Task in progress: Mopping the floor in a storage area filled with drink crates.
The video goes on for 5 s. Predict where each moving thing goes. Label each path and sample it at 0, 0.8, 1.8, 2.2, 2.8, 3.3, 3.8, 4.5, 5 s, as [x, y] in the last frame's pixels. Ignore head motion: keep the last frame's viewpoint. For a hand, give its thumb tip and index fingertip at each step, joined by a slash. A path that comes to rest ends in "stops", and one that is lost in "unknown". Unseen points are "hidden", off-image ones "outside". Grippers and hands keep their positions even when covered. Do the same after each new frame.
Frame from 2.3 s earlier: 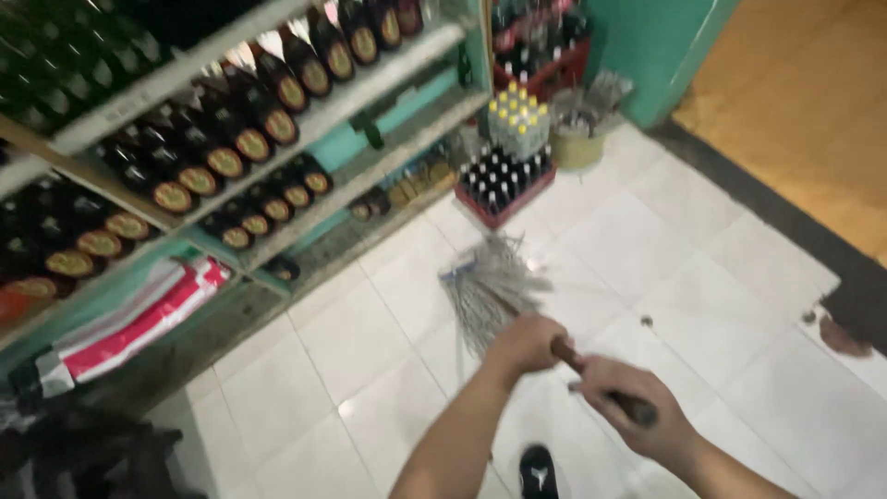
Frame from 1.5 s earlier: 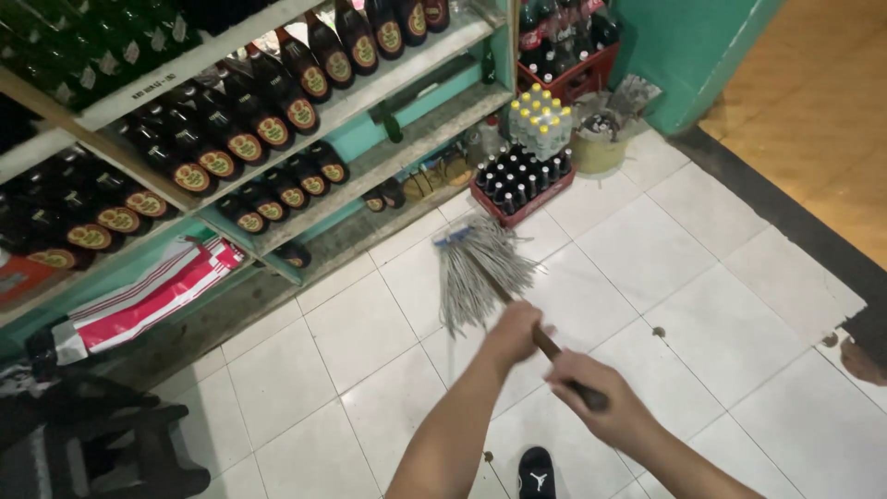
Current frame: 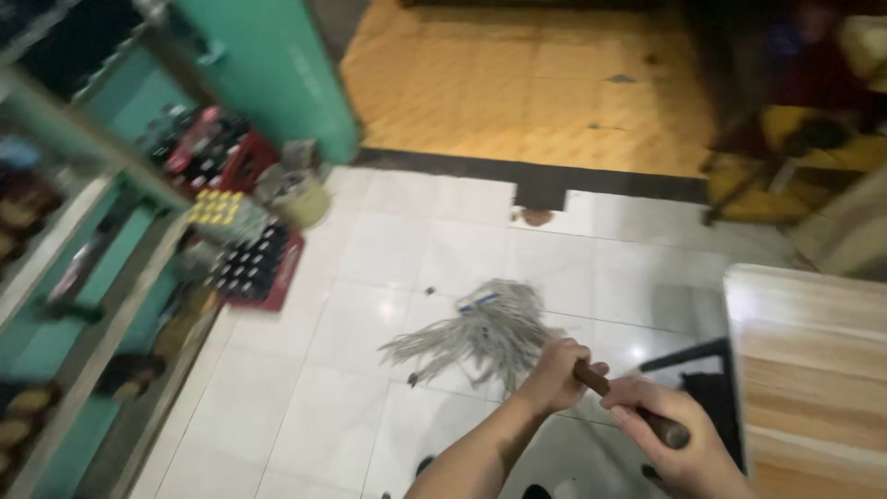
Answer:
string mop with wooden handle: [499, 333] [578, 306] [602, 189] [635, 136] [645, 62] [691, 12] outside outside outside
left hand: [602, 370]/[579, 378] [616, 397]/[592, 400] [596, 278]/[600, 280] [660, 189]/[651, 192] [651, 118]/[652, 122] [709, 73]/[697, 80] outside outside outside
right hand: [617, 420]/[608, 409] [580, 428]/[573, 420] [578, 284]/[582, 289] [644, 180]/[642, 172] [627, 126]/[626, 113] [691, 35]/[692, 27] outside outside outside

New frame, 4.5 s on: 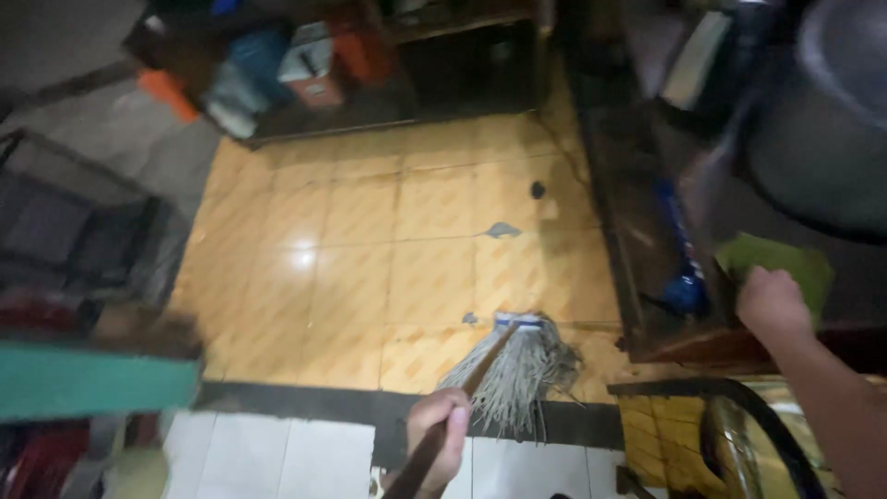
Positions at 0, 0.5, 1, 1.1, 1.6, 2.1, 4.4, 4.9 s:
string mop with wooden handle: [499, 360] [483, 387] outside outside outside outside outside outside
olive green cloth: [783, 270] [600, 330] outside outside outside outside outside outside
left hand: [465, 413]/[469, 420] [498, 396]/[489, 421] [377, 490]/[377, 488] outside outside outside outside outside
right hand: [754, 291]/[758, 296] [602, 314]/[588, 276] outside outside outside outside outside outside

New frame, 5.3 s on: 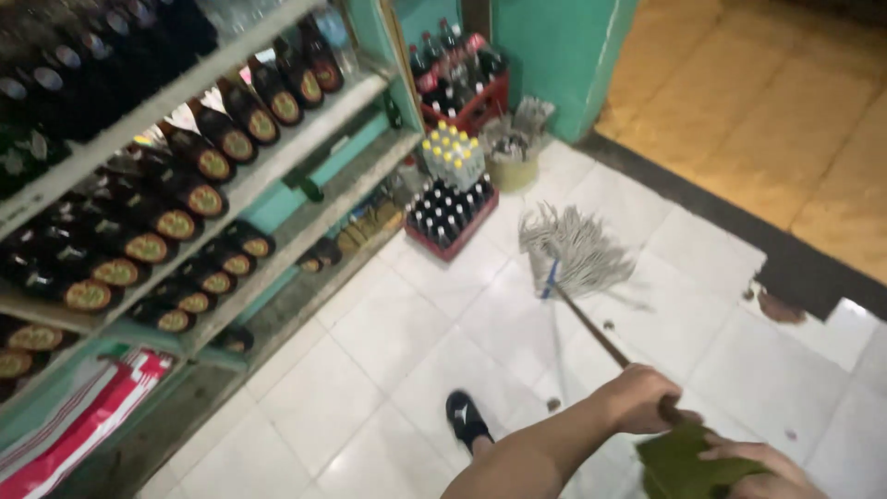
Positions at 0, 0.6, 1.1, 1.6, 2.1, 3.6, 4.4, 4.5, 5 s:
string mop with wooden handle: [574, 284] [551, 379] [331, 352] [320, 346] [326, 402] outside [206, 444] [248, 402] [312, 353]
olive green cloth: [686, 463] outside [356, 444] [340, 433] [411, 469] outside [304, 497] [336, 471] [360, 449]
left hand: [695, 424]/[656, 420] [661, 497]/[642, 493] [395, 369]/[400, 377] [404, 375]/[405, 378] [418, 419]/[425, 416] outside [347, 439]/[339, 448] [381, 415]/[367, 428] [404, 386]/[400, 394]
right hand: [733, 482]/[716, 468] outside [370, 449]/[386, 458] [357, 444]/[361, 451] [428, 457]/[433, 474] outside [323, 498]/outside [354, 478]/[363, 490] [372, 457]/[381, 465]

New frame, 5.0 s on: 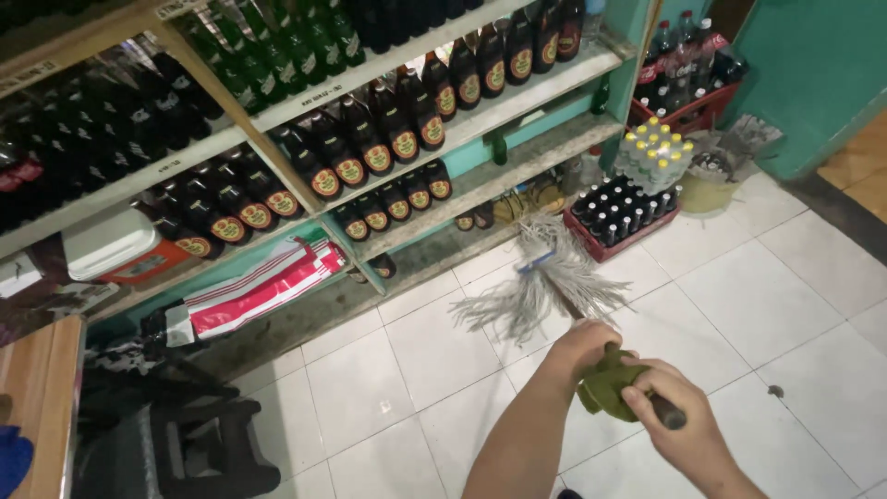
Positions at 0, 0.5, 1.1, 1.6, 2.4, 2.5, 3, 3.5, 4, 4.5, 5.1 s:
string mop with wooden handle: [549, 286] [359, 385] [228, 441] [389, 415] outside outside outside [631, 395] outside outside outside
olive green cloth: [610, 385] [440, 459] outside outside outside outside outside outside outside outside outside
left hand: [614, 351]/[605, 357] [440, 423]/[450, 420] [326, 453]/[327, 463] outside/[474, 495] outside outside outside [609, 478]/[578, 462] outside outside outside
right hand: [625, 397]/[631, 407] [453, 471]/[462, 479] outside outside outside outside outside outside outside outside outside

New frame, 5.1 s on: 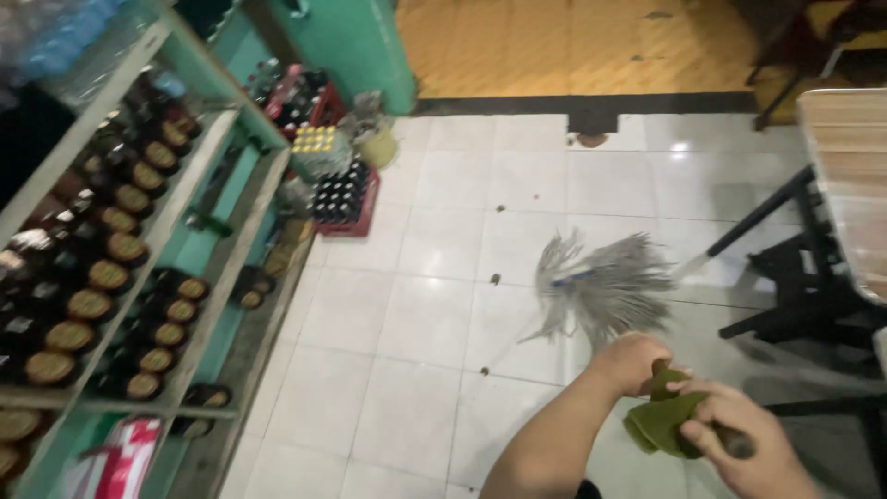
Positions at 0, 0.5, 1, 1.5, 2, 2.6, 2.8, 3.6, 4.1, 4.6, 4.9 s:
string mop with wooden handle: [603, 294] [273, 416] [177, 496] [335, 388] [432, 323] outside outside outside [381, 466] [480, 364] [457, 393]
olive green cloth: [665, 416] [383, 490] outside [444, 433] [520, 387] outside outside outside outside [579, 454] [561, 484]
left hand: [678, 375]/[648, 374] [394, 434]/[375, 453] [317, 478]/outside [460, 381]/[443, 393] [521, 348]/[516, 353] [386, 492]/outside outside outside [499, 448]/[484, 466] [580, 404]/[562, 420] [556, 419]/[542, 428]
right hand: [684, 434]/[700, 437] [391, 497]/[410, 492] outside [459, 425]/[470, 435] [537, 387]/[551, 391] outside outside outside outside [597, 465]/[610, 467] [579, 494]/[591, 488]

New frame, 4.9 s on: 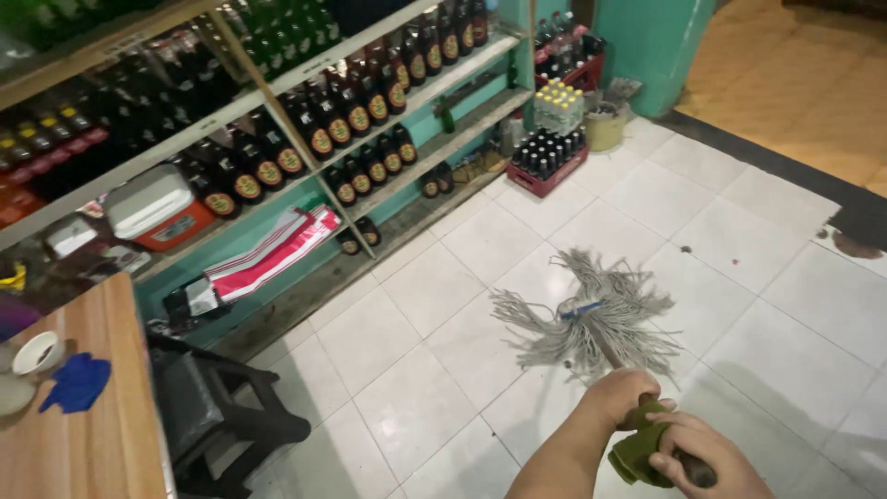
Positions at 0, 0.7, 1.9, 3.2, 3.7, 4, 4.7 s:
string mop with wooden handle: [593, 324] [303, 417] [485, 364] [506, 418] outside outside [456, 470]
olive green cloth: [640, 446] outside [598, 455] outside outside outside outside
left hand: [668, 406]/[643, 408] [396, 456]/[376, 472] [600, 416]/[589, 415] [603, 469]/[583, 482] outside outside [558, 442]/[553, 473]
right hand: [654, 464]/[668, 470] outside [623, 465]/[627, 473] outside outside outside [596, 493]/[601, 493]

